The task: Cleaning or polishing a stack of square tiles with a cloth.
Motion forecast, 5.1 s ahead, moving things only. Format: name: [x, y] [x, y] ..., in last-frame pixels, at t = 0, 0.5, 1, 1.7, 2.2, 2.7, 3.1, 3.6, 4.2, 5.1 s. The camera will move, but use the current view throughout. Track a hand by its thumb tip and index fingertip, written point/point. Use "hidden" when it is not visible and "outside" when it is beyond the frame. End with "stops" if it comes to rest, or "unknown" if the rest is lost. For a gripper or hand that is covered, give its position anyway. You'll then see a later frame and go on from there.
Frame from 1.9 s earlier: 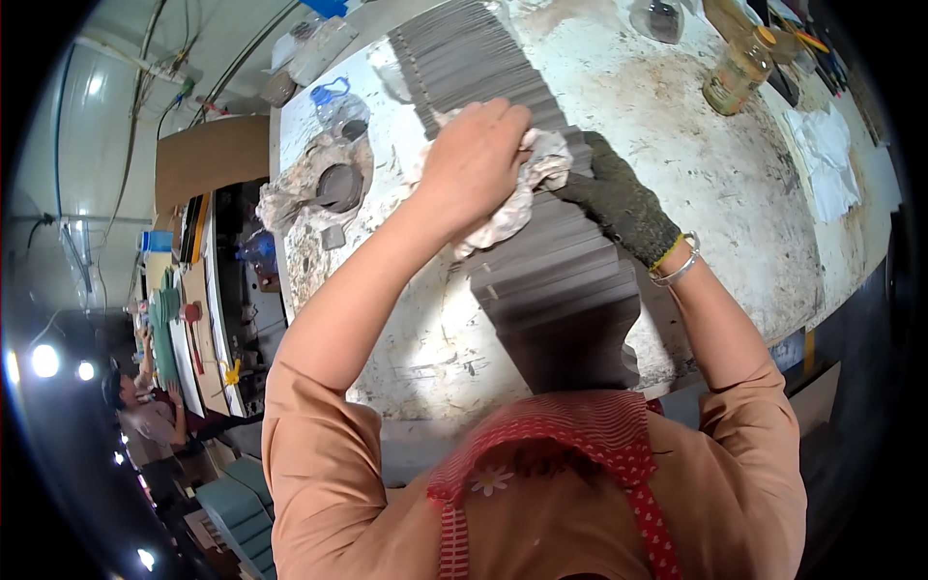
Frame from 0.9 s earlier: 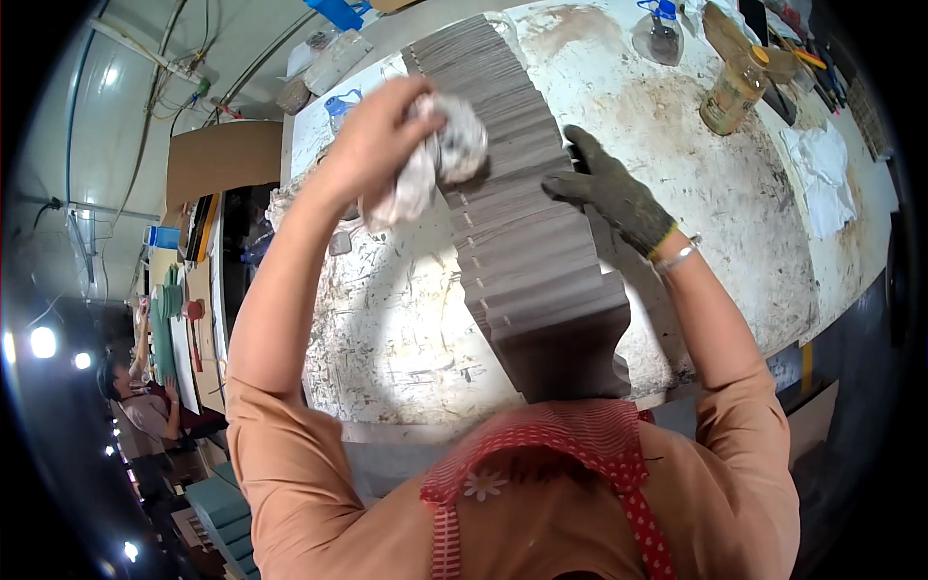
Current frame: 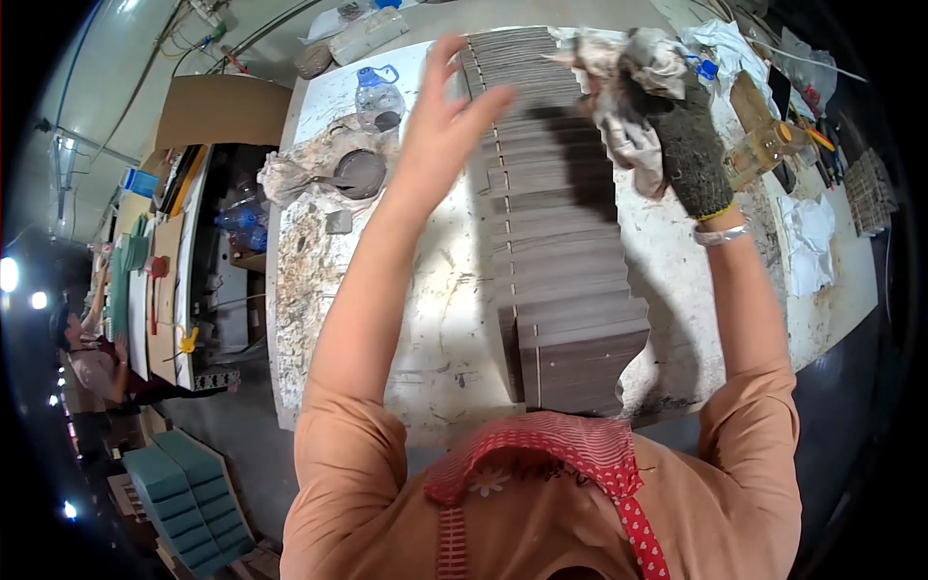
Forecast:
stained white cloth: [626, 94] [653, 129] [638, 121] [495, 137] [657, 100] [550, 114] [540, 71] [458, 126] [543, 115] [598, 74]
stack of grey tiles: [558, 225] [556, 206] [546, 202] [559, 214] [552, 191] [557, 191] [551, 194] [560, 199] [544, 183] [557, 176]
left hand: [533, 106]/[484, 46] [518, 180]/[482, 140] [519, 183]/[485, 131] [528, 193]/[498, 141] [504, 159]/[478, 121] [515, 146]/[479, 102] [479, 139]/[467, 116] [481, 146]/[486, 134] [493, 139]/[477, 104] [486, 98]/[466, 89]
right hand: [618, 119]/[610, 83] [638, 99]/[631, 108] [617, 120]/[606, 96] [522, 147]/[499, 108] [653, 111]/[645, 81] [559, 135]/[519, 85] [536, 84]/[534, 62] [494, 124]/[469, 91] [561, 130]/[536, 97] [598, 75]/[599, 66]

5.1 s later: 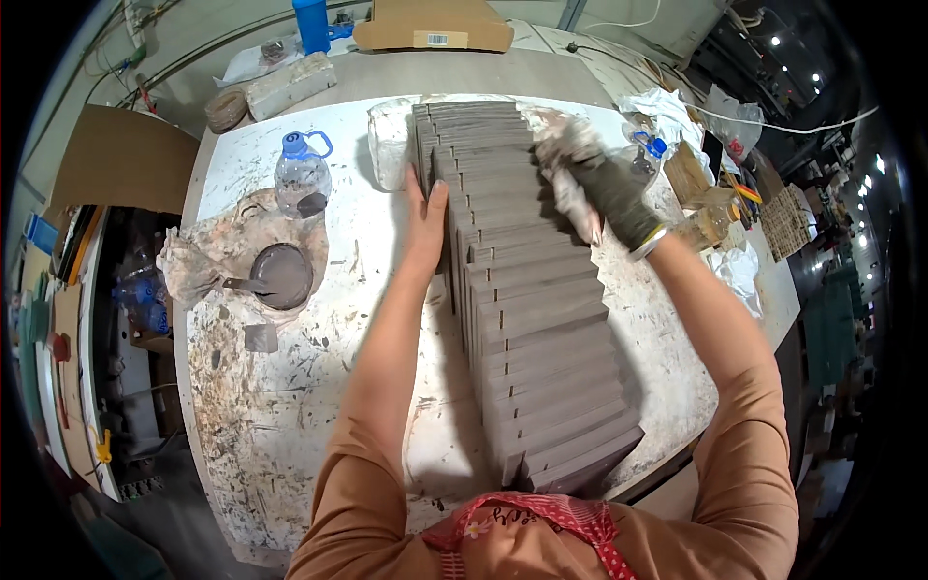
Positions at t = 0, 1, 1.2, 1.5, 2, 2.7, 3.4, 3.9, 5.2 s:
stained white cloth: [568, 162] [562, 159] [559, 151] [537, 122] [489, 183] [491, 195] [517, 185] [471, 169] [569, 157]
left hand: [445, 185]/[411, 166] [430, 189]/[426, 172] [409, 174]/[422, 165] [412, 156]/[438, 159] [444, 172]/[422, 153] [447, 176]/[417, 154] [460, 179]/[426, 159] [450, 183]/[430, 168] [469, 179]/[439, 153]
right hand: [569, 164]/[568, 152] [557, 139]/[549, 138] [539, 139]/[535, 129] [533, 100]/[521, 79] [499, 181]/[478, 155] [508, 193]/[482, 167] [539, 190]/[528, 173] [499, 172]/[485, 149] [563, 144]/[557, 138]

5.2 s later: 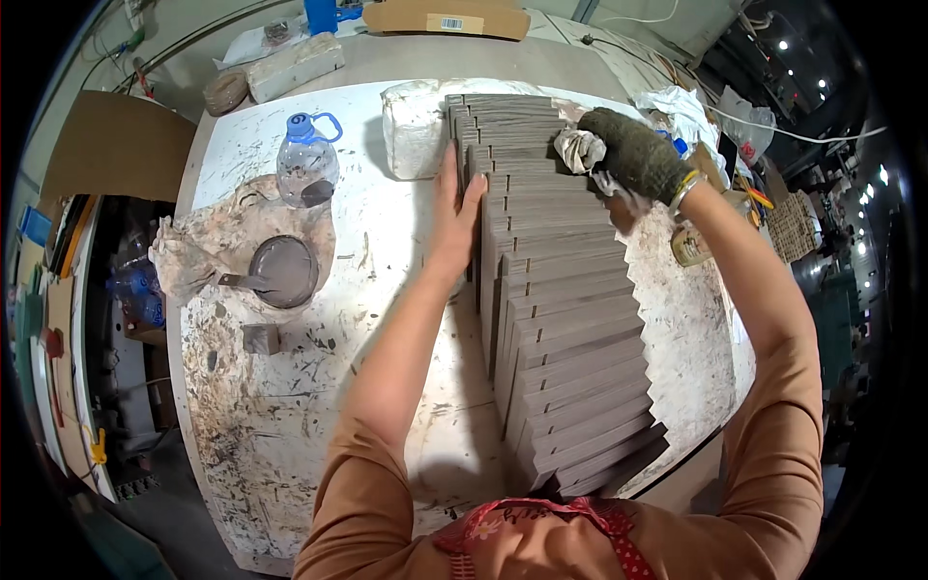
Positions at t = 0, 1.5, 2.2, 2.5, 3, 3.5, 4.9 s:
stained white cloth: [583, 152] [485, 91] [529, 118] [577, 147] [628, 217] stops
stack of grey tiles: [558, 290] [555, 282] [557, 279] [552, 284] [545, 300] [532, 329] [577, 430]
left hand: [482, 174]/[449, 145] [472, 175]/[447, 147] [480, 177]/[450, 144] [468, 180]/[440, 148] [456, 171]/[438, 148] [446, 182]/[480, 191] [475, 278]/[503, 272]
right hand: [583, 139]/[577, 132] [498, 99]/[495, 94] [529, 119]/[517, 107] [590, 170]/[588, 149] [596, 135]/[585, 132] [572, 175]/[546, 167] [650, 471]/[611, 448]

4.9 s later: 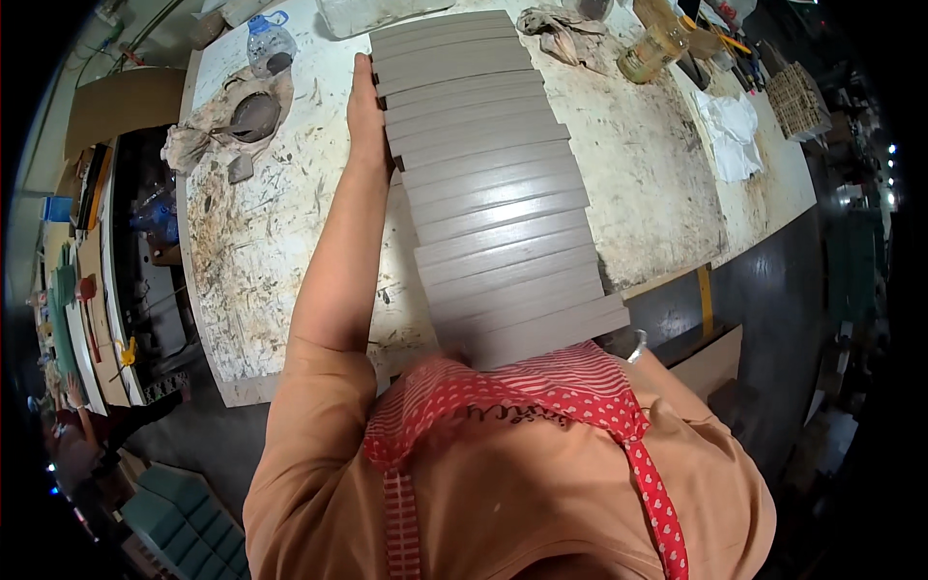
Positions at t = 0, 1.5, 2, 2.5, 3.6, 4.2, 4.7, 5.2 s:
stained white cloth: [568, 38] [433, 47] [350, 65] [536, 12] [430, 51] [645, 31] [428, 65] [515, 22]
stack of grey tiles: [490, 188] [516, 177] [525, 186] [513, 179] [514, 193] [506, 187] [503, 201] [501, 193]
left hand: [363, 54]/[405, 60] [373, 51]/[406, 42] [394, 47]/[409, 36] [373, 42]/[412, 43] [376, 40]/[415, 37] [377, 36]/[425, 47] [363, 43]/[413, 47] [368, 38]/[420, 41]
right hand: [591, 253]/[557, 239] [468, 55]/[446, 31] [402, 71]/[389, 47] [559, 31]/[534, 2] [461, 54]/[446, 36] outside [450, 79]/[433, 64] [516, 28]/[530, 23]

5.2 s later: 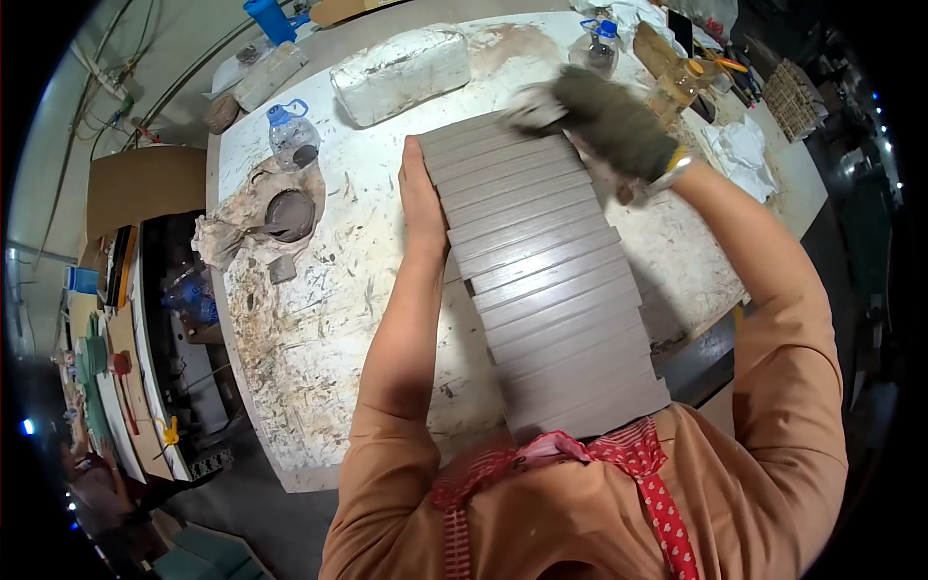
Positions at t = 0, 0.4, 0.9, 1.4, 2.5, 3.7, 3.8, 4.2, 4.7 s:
stained white cloth: [542, 113] [665, 317] [669, 351] [608, 388] [672, 341] [653, 367] [598, 399] [611, 267] [522, 288]
stack of grey tiles: [539, 273] [530, 272] [533, 267] [514, 231] [536, 244] [520, 247] [519, 246] [515, 252] [509, 236]
white wrapped block: [402, 77] [402, 77] [402, 77] [402, 77] [415, 74] [386, 149] stops
left hand: [399, 140]/[448, 136] [401, 139]/[445, 141] [407, 138]/[442, 134] [380, 116]/[414, 113] [385, 42]/[366, 31] [363, 86]/[363, 74] [352, 182]/[348, 154] [571, 446]/[443, 326] [546, 389]/[447, 327]
right hand: [545, 120]/[555, 110] [660, 332]/[649, 317] [591, 394]/[590, 374] [586, 357]/[591, 338] [567, 420]/[558, 395] [561, 414]/[555, 384] [603, 408]/[589, 374] [625, 273]/[609, 215] [535, 299]/[536, 296]

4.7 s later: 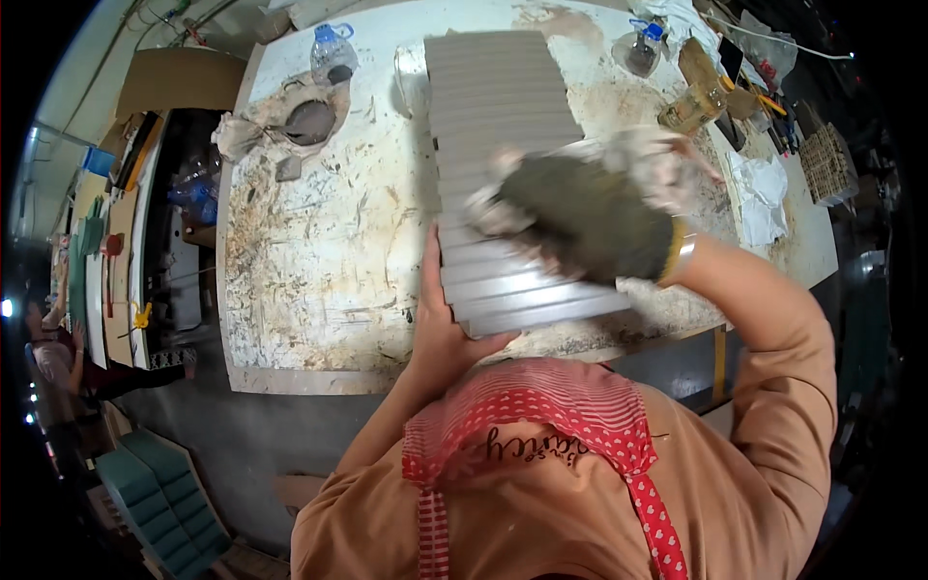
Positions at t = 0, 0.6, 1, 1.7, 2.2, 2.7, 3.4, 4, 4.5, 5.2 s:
stained white cloth: [510, 210] [592, 145] [569, 162] [509, 166] [638, 131] [615, 168] [538, 152] [653, 201] [603, 331] [473, 165]
stack of grey tiles: [515, 181] [523, 177] [523, 179] [520, 163] [519, 165] [525, 183] [522, 181] [531, 180] [524, 172] [526, 168]
left hand: [510, 333]/[430, 238] [506, 333]/[454, 229] [463, 161]/[494, 150] [466, 159]/[493, 151] [452, 183]/[424, 117] [519, 268]/[450, 150] [520, 256]/[479, 149] [504, 258]/[479, 148] [514, 323]/[460, 241] [521, 314]/[470, 215]
right hand: [519, 223]/[521, 223] [596, 157]/[585, 138] [574, 181]/[553, 158] [527, 175]/[503, 153] [650, 76]/[641, 57] [608, 185]/[614, 148] [565, 126]/[557, 101] [663, 197]/[661, 172] [587, 318]/[578, 253] [511, 199]/[492, 160]

